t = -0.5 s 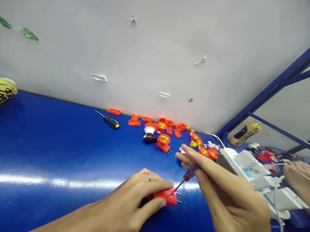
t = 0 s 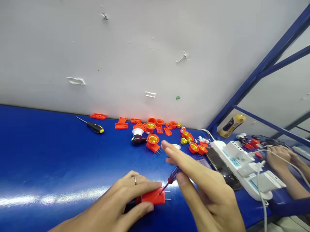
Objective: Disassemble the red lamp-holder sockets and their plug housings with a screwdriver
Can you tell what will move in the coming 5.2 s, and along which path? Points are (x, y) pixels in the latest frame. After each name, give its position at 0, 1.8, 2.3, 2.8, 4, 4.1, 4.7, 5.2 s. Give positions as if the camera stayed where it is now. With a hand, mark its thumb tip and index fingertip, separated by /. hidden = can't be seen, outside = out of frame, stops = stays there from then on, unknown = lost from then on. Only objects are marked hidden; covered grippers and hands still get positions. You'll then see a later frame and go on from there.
screwdriver with translucent red-purple handle: (171, 179) hidden (200, 190) (178, 171) (181, 171) (183, 171) (173, 180) (173, 177)
right hand: (177, 173)/(166, 153) outside/(99, 231) (192, 188)/(176, 193) (178, 170)/(165, 187) (177, 176)/(201, 153) (176, 177)/(201, 149) (165, 184)/(162, 184) (166, 178)/(172, 193)

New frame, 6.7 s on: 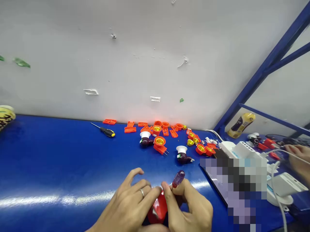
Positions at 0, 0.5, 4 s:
red lamp-holder socket with plug: (158, 209) (163, 217) hidden
screwdriver with translucent red-purple handle: (175, 184) (171, 179) (163, 159)
left hand: (166, 218)/(161, 202) (176, 177)/(179, 184) (166, 154)/(170, 157)

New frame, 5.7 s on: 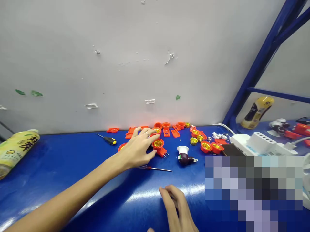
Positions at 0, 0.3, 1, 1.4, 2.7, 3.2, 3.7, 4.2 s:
red lamp-holder socket with plug: (159, 147) (161, 140) (116, 167) (161, 207) (158, 211) (157, 221) stops
screwdriver with translucent red-purple handle: (151, 168) (151, 168) (162, 167) (172, 166) hidden (160, 193) (160, 201) (156, 208)
left hand: (153, 150)/(161, 139) (160, 142)/(164, 136) (119, 159)/(112, 150) (161, 215)/(162, 189) (158, 218)/(165, 201) (159, 229)/(157, 219) (159, 226)/(160, 217) (159, 226)/(160, 218)

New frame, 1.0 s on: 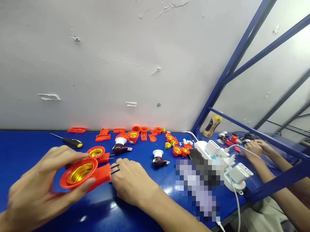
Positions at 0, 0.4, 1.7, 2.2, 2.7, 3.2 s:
red lamp-holder socket with plug: (85, 175) (133, 214) (131, 217) (129, 227) stops
screwdriver with translucent red-purple handle: (140, 171) (151, 168) hidden (136, 197) (137, 203) (133, 211)
left hand: (91, 166)/(83, 156) (132, 222)/(136, 195) (129, 226)/(139, 206) outside/(129, 225) outside/(132, 223) outside/(132, 224)
right hand: (114, 176)/(114, 176) (172, 138)/(164, 154) (126, 182)/(126, 196) (136, 202)/(139, 212) (130, 211)/(130, 200) (127, 205)/(132, 212)

